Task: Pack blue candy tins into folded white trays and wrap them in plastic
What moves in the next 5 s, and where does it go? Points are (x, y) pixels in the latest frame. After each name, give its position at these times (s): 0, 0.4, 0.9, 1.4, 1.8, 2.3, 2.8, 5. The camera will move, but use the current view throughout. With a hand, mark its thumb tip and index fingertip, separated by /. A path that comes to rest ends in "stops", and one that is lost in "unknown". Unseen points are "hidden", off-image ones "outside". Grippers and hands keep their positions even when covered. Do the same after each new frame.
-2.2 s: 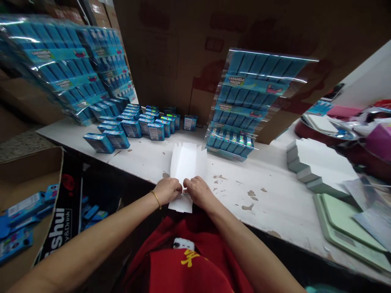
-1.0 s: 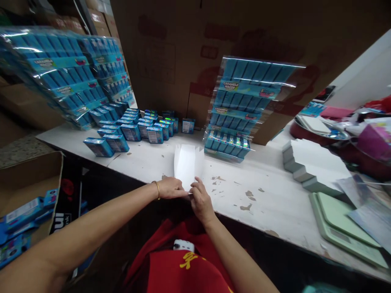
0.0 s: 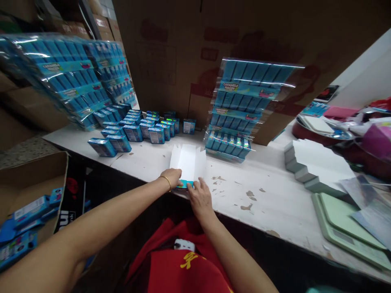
white and blue folding cardboard tray: (188, 165) (188, 164) (182, 164) (186, 169) (196, 180) (188, 202) (187, 208) (187, 203)
left hand: (183, 185)/(180, 179) (182, 188)/(181, 191) (183, 190)/(182, 190) (179, 194)/(178, 175) (172, 162)/(168, 158) (172, 178)/(178, 173) (185, 175)/(180, 181) (181, 167)/(182, 166)
right hand: (191, 190)/(188, 185) (187, 186)/(187, 189) (186, 189)/(188, 185) (191, 192)/(190, 191) (188, 209)/(184, 207) (201, 174)/(203, 167) (195, 178)/(191, 176) (189, 168)/(187, 170)

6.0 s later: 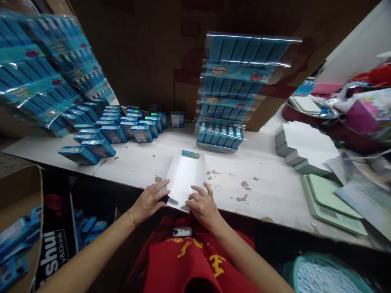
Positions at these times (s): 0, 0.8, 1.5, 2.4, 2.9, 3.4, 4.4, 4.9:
white and blue folding cardboard tray: (186, 179) (183, 174) (181, 171) (182, 168) (190, 173) (198, 178) (194, 175) (193, 177)
left hand: (164, 201)/(169, 191) (169, 204)/(171, 206) (172, 194)/(172, 195) (170, 195)/(177, 184) (164, 198)/(173, 185) (172, 204)/(170, 186) (182, 182)/(184, 177) (183, 193)/(184, 195)
right hand: (189, 203)/(186, 203) (192, 197)/(187, 203) (202, 191)/(207, 174) unknown

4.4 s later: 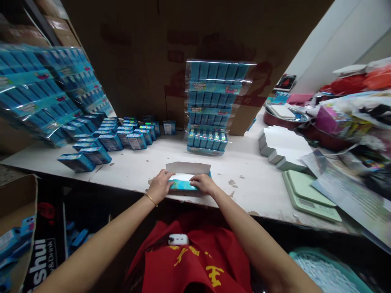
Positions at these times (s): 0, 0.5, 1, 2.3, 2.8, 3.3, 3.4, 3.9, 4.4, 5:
white and blue folding cardboard tray: (186, 177) (186, 180) hidden (184, 185) (185, 186) (178, 185) (170, 181) (169, 185) stops
row of four blue candy tins: (144, 137) (144, 137) (144, 137) (144, 137) (144, 137) (144, 137) (144, 137) (144, 137) (141, 137) (136, 153)
left hand: (172, 182)/(175, 177) (174, 192)/(175, 195) (170, 185)/(179, 181) (173, 176)/(172, 177) (172, 183)/(173, 177) (168, 179)/(170, 177) (162, 176)/(163, 174) (130, 160)/(127, 153) (132, 143)/(127, 139) (134, 164)/(122, 143)
right hand: (191, 183)/(191, 183) (192, 195)/(193, 192) unknown

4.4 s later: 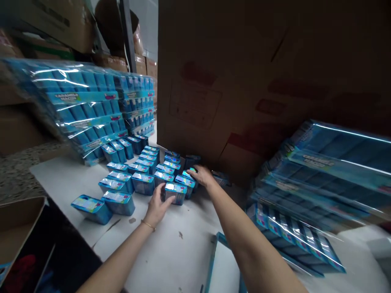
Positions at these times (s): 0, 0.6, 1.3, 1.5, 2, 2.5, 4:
row of four blue candy tins: (183, 186) (177, 230) (250, 286) (250, 288) outside (243, 286) (230, 253)
blue candy tin: (221, 178) (221, 178) (221, 178) (221, 178) (221, 178) (221, 178) (189, 167)
left hand: (172, 197)/(165, 185) (172, 266)/(163, 204) outside/(233, 243) outside/(236, 250) outside/(217, 253) outside/(222, 277) unknown
right hand: (188, 171)/(191, 170) (183, 201)/(181, 191) (275, 262)/(261, 235) (273, 266)/(258, 242) (266, 292)/(264, 249) outside (186, 173)/(188, 156)

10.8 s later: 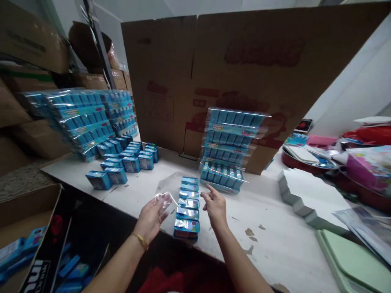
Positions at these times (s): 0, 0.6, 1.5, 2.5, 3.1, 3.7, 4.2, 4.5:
clear plastic bag: (179, 194) (183, 142) (179, 184) (180, 179) (179, 178) (178, 175) (179, 175) (179, 182)
left hand: (165, 199)/(165, 194) (170, 159)/(172, 157) unknown
right hand: (204, 191)/(207, 184) (198, 158)/(197, 159) (194, 199)/(195, 193) (191, 197)/(189, 186) (191, 195)/(186, 190) (192, 189)/(190, 193) (192, 203)/(190, 200) (194, 205)/(192, 209)

